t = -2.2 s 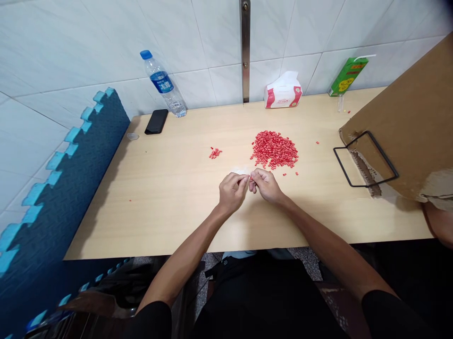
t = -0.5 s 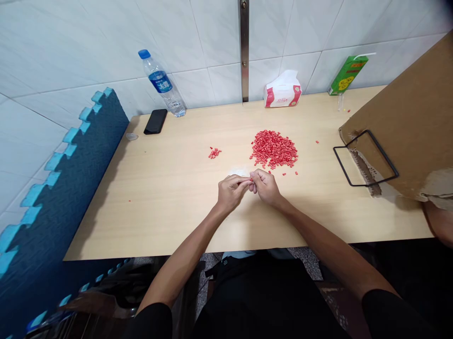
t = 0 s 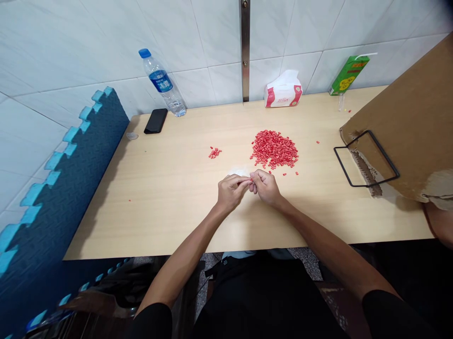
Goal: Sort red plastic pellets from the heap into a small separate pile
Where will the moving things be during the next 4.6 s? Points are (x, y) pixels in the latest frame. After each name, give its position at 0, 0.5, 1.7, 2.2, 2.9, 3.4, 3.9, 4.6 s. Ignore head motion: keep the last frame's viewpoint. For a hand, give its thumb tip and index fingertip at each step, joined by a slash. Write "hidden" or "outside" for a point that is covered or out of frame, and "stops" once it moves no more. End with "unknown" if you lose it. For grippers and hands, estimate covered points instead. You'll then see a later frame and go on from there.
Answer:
left hand: (250, 181)/(252, 182) (247, 179)/(249, 178) (245, 178)/(246, 174) (245, 176)/(246, 175) (245, 172)/(246, 172) (243, 173)/(244, 175) (248, 177)/(248, 177) (249, 178)/(250, 178)
right hand: (252, 173)/(252, 185) (258, 168)/(256, 178) (266, 163)/(265, 161) (263, 165)/(262, 162) (255, 173)/(254, 170) (257, 167)/(256, 174) (253, 170)/(255, 178) (252, 171)/(255, 181)

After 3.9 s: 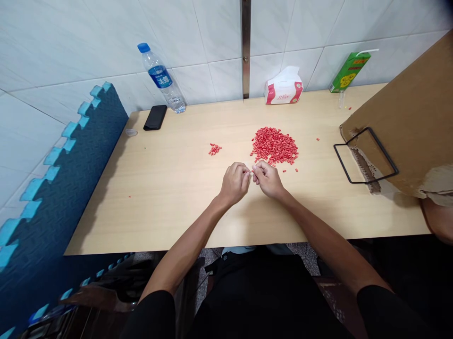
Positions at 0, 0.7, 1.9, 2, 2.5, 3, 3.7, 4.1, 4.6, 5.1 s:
small red plastic pellet: (252, 170) (252, 172) (253, 175) (253, 175) (252, 175) (233, 160) hidden hidden hidden hidden
small red plastic pellet: hidden hidden hidden hidden hidden hidden hidden hidden (261, 159) (253, 169)
left hand: (248, 173)/(248, 173) (249, 175)/(250, 174) (255, 177)/(253, 176) (254, 177)/(252, 176) (253, 177)/(252, 176) (233, 162)/(234, 162) (226, 159)/(224, 156) (247, 174)/(248, 173) (251, 169)/(253, 161) (252, 171)/(253, 172)
right hand: (253, 166)/(255, 175) (252, 167)/(255, 177) (253, 169)/(255, 178) (253, 169)/(254, 178) (253, 170)/(254, 178) (267, 160)/(266, 160) (261, 162)/(261, 163) (266, 157)/(265, 158) (265, 156)/(262, 160) (254, 166)/(253, 174)

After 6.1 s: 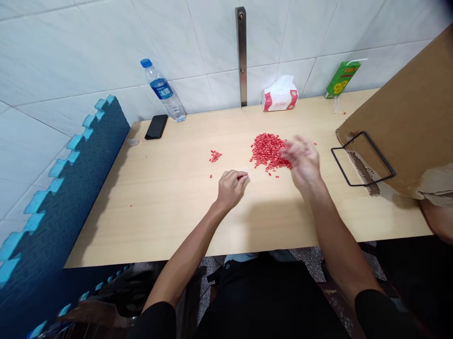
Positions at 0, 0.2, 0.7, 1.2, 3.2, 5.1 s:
left hand: (246, 177)/(247, 176) (248, 177)/(249, 178) (250, 179)/(250, 179) (241, 176)/(243, 174) (228, 161)/(224, 161) (250, 176)/(252, 172)
right hand: (289, 151)/(288, 149) (304, 144)/(301, 144) (256, 174)/(253, 178) (253, 175)/(252, 179) (262, 162)/(258, 161) (284, 159)/(281, 160)

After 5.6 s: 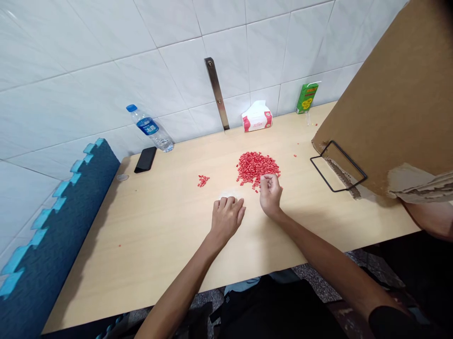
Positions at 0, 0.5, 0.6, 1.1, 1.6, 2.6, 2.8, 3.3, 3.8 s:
small red plastic pellet: hidden hidden hidden (240, 192) (235, 199) (234, 194) (233, 194) (242, 197) (233, 201)
left hand: (244, 209)/(245, 202) (244, 209)/(244, 201) (239, 205)/(240, 203) (229, 200)/(232, 202) (231, 201)/(233, 203) unknown
right hand: (263, 177)/(262, 179) (259, 178)/(259, 180) (259, 179)/(258, 180) (241, 193)/(240, 194) (236, 200)/(236, 197) (231, 201)/(232, 195) (231, 204)/(232, 197) (234, 202)/(234, 200) (233, 203)/(234, 202)

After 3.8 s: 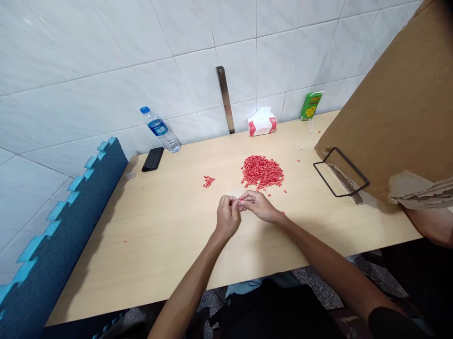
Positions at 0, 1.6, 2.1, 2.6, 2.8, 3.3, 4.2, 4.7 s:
right hand: (239, 203)/(239, 202) (240, 200)/(239, 201) (240, 202)/(240, 201) (245, 196)/(243, 195) (245, 194)/(242, 195) (244, 195)/(242, 197) stops

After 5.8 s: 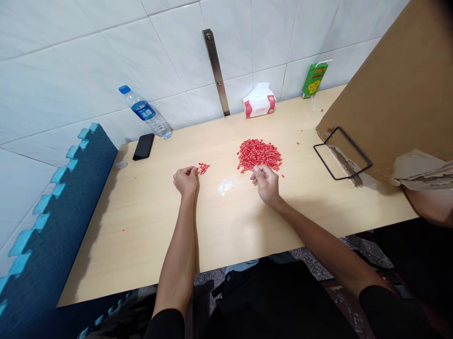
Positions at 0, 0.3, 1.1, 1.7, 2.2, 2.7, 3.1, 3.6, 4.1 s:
right hand: (254, 169)/(251, 175) (257, 172)/(256, 175) (277, 199)/(280, 198) (268, 195)/(267, 196) (251, 191)/(249, 195) (238, 171)/(237, 174) (245, 168)/(243, 171) (233, 172)/(234, 172) (229, 179)/(232, 179)

